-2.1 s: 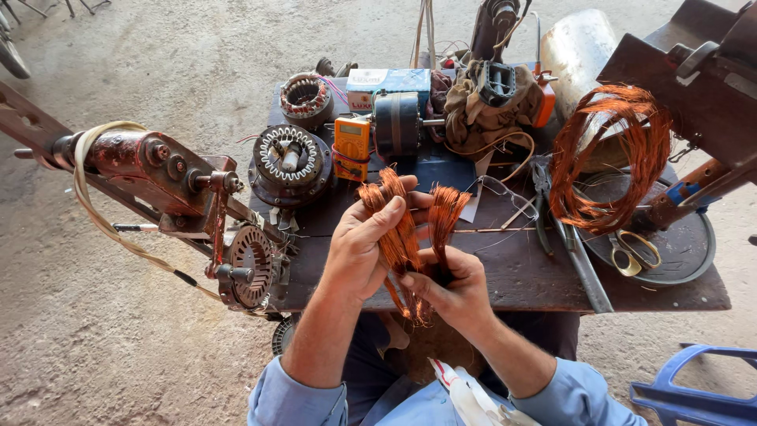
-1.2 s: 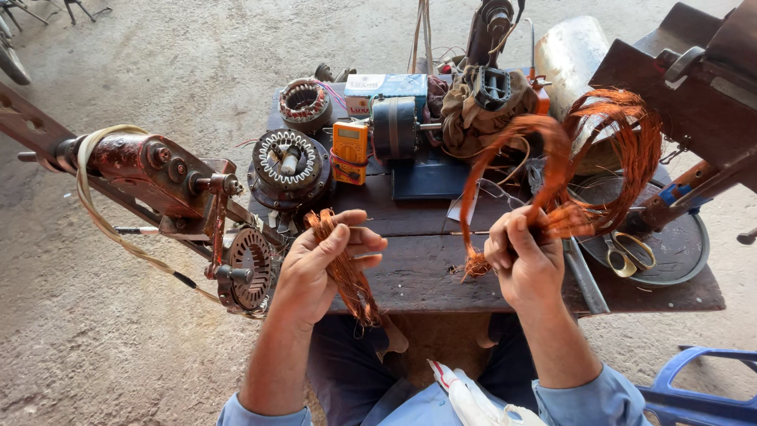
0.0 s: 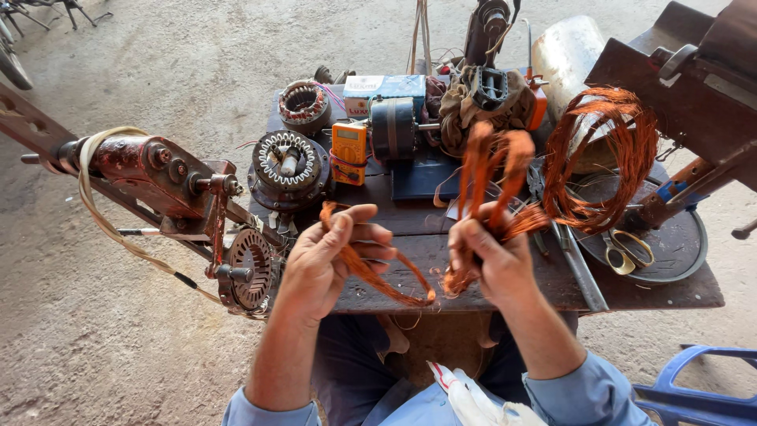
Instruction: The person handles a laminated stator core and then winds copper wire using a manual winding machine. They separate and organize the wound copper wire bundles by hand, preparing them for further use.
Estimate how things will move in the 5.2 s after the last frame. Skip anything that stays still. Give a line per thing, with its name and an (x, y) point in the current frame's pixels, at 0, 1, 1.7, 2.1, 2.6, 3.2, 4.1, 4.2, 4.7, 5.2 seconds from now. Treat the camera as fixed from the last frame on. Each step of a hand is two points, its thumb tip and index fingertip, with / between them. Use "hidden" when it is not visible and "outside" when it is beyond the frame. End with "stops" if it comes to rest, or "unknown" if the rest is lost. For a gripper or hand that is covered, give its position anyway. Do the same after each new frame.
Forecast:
bundle of copper wire coils: (479, 219) (427, 244) (481, 252) (543, 292) (645, 363) (665, 279) (692, 263) (692, 258) (704, 260) (715, 241)
single copper wire coil: hidden hidden hidden hidden hidden hidden hidden hidden (693, 261) (743, 259)
left hand: (338, 216)/(370, 210) (431, 216)/(452, 209) (493, 264)/(509, 255) (604, 321)/(598, 280) outside (695, 275)/(710, 242) (678, 243)/(675, 196) (676, 256)/(676, 227) (690, 246)/(698, 258) (701, 256)/(704, 252)
right hand: (470, 224)/(468, 223) (436, 288)/(431, 269) (606, 305)/(526, 229) (633, 352)/(571, 267) (710, 404)/(735, 280) outside outside outside outside (755, 267)/outside

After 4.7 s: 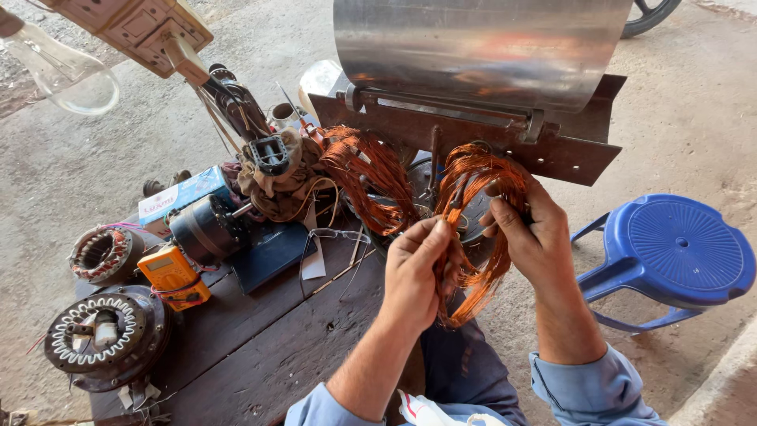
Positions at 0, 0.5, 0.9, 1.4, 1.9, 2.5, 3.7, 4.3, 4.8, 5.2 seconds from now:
bundle of copper wire coils: (479, 213) (480, 194) (461, 210) stops
single copper wire coil: (454, 231) (472, 217) (495, 248) (397, 326) (311, 423) outside (244, 377) (225, 395) (255, 408) (264, 389)
left hand: (440, 225)/(453, 228) (447, 230)/(452, 223) (470, 293)/(488, 277) (359, 366)/(389, 360) (262, 423)/(289, 410) outside/(211, 423) outside outside outside outside/(244, 419)
right hand: (495, 201)/(497, 172) (492, 211)/(515, 164) (496, 254)/(542, 176) (591, 341)/(602, 227) (472, 208)/(499, 169) (373, 401)/(370, 385) (304, 407)/(287, 390) outside/(259, 368) (245, 423)/(191, 376) (267, 344)/(238, 332)

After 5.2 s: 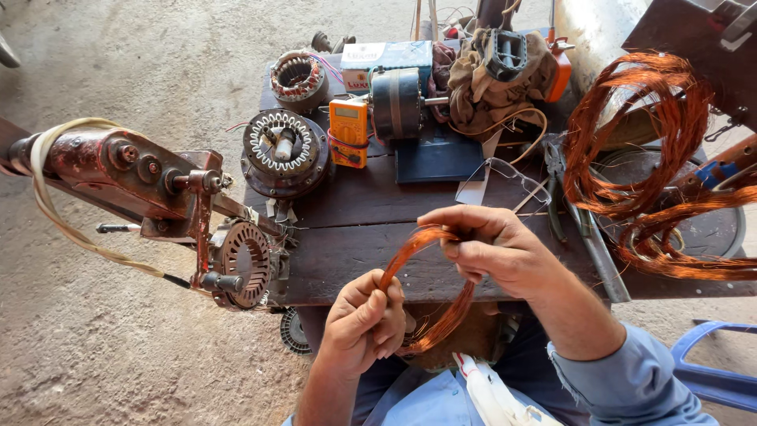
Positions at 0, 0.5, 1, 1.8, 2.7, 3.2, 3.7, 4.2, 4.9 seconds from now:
single copper wire coil: (428, 284) (438, 277) (428, 326) (434, 299) (408, 246) (320, 233) (357, 235) (382, 340) (441, 344)
eyeglasses: (518, 180) (518, 180) (518, 180) (518, 180) (518, 180) (511, 177) (505, 299) (521, 413) hidden
left hand: (376, 288)/(396, 296) (383, 299)/(398, 314) (410, 311)/(423, 327) (404, 302)/(429, 304) (411, 268)/(415, 255) (331, 247)/(340, 239) (407, 284)/(401, 245) (392, 420)/(385, 360) outside/(355, 416)
right hand: (454, 248)/(423, 220) (494, 234)/(474, 210) (447, 324)/(412, 296) (450, 272)/(444, 265) (417, 253)/(411, 251) (530, 226)/(516, 210) (548, 251)/(544, 238) (614, 364)/(614, 339) (627, 396)/(629, 370)

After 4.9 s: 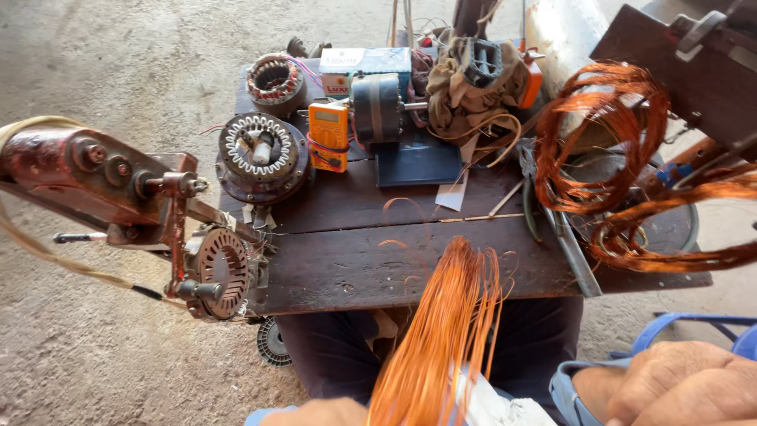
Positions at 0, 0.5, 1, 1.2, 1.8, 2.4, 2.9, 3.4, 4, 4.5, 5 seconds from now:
single copper wire coil: (440, 337) (503, 342) (572, 348) (566, 351) (354, 212) (409, 207) (398, 143) (381, 137) (377, 143) (381, 153) (379, 149)
right hand: (622, 376)/(623, 350) (628, 407)/(621, 373) outside/(595, 391) (586, 408)/(569, 370) (445, 249)/(441, 235) (408, 225)/(397, 218) (408, 148)/(413, 159) (405, 147)/(398, 149) (418, 131)/(411, 133) (422, 123)/(413, 129) (411, 138)/(401, 149)

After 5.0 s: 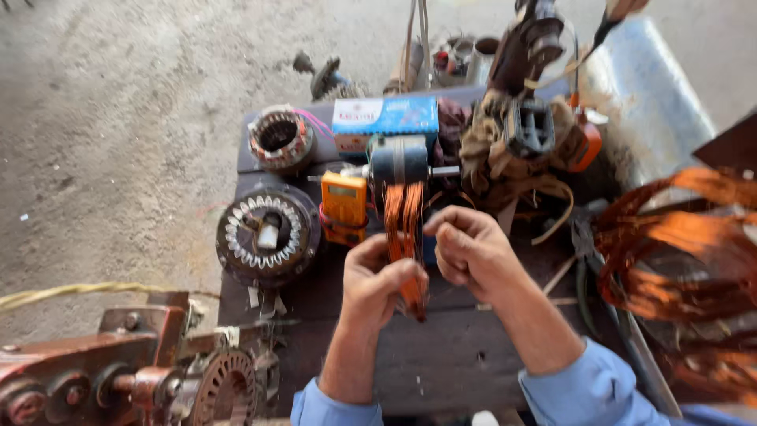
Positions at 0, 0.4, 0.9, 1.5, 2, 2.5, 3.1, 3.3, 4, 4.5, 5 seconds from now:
left hand: (408, 262)/(406, 238) (415, 263)/(416, 237) (429, 273)/(424, 238) (424, 271)/(423, 238) (422, 266)/(419, 235) (430, 273)/(426, 239) (418, 270)/(415, 237) (422, 272)/(418, 239) (423, 275)/(419, 241) (415, 272)/(414, 238) (415, 273)/(412, 239)
right hand: (448, 230)/(433, 235) (440, 231)/(430, 233) (443, 228)/(438, 231) (446, 225)/(444, 234) (469, 213)/(460, 215) (454, 217)/(449, 222) (463, 216)/(457, 222) (452, 229)/(453, 232) (454, 229)/(452, 208) (462, 223)/(457, 196) (453, 231)/(443, 225)

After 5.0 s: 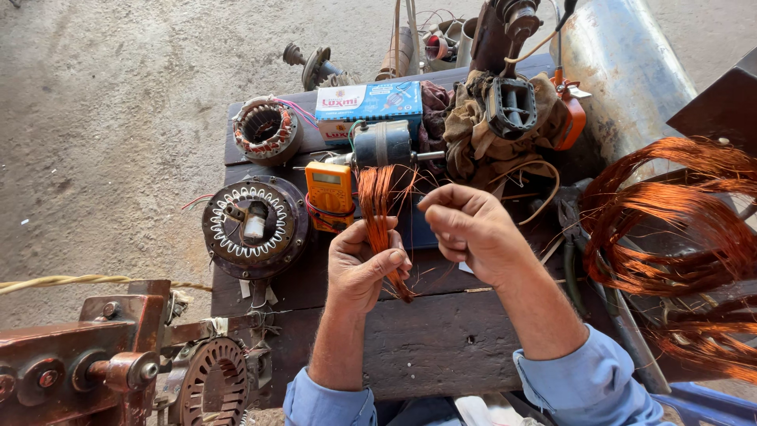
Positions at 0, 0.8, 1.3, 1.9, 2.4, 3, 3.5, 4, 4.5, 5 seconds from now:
single copper wire coil: (380, 222) (386, 224) (384, 225) (384, 225) (373, 223) (377, 224) (382, 226) (391, 228) (394, 229) (403, 231)
left hand: (399, 254)/(395, 221) (399, 250)/(404, 245) (403, 255)/(403, 248) (399, 254)/(401, 255) (386, 248)/(391, 248) (391, 248)/(397, 248) (400, 253)/(404, 251) (411, 260)/(412, 256) (411, 258)/(416, 251) (420, 266)/(425, 260)
right hand: (435, 211)/(426, 206) (432, 219)/(418, 214) (440, 212)/(429, 205) (426, 219)/(421, 225) (430, 218)/(430, 223) (421, 217)/(410, 219) (417, 228)/(408, 225) (425, 211)/(423, 213) (452, 200)/(447, 202) (428, 211)/(424, 216)

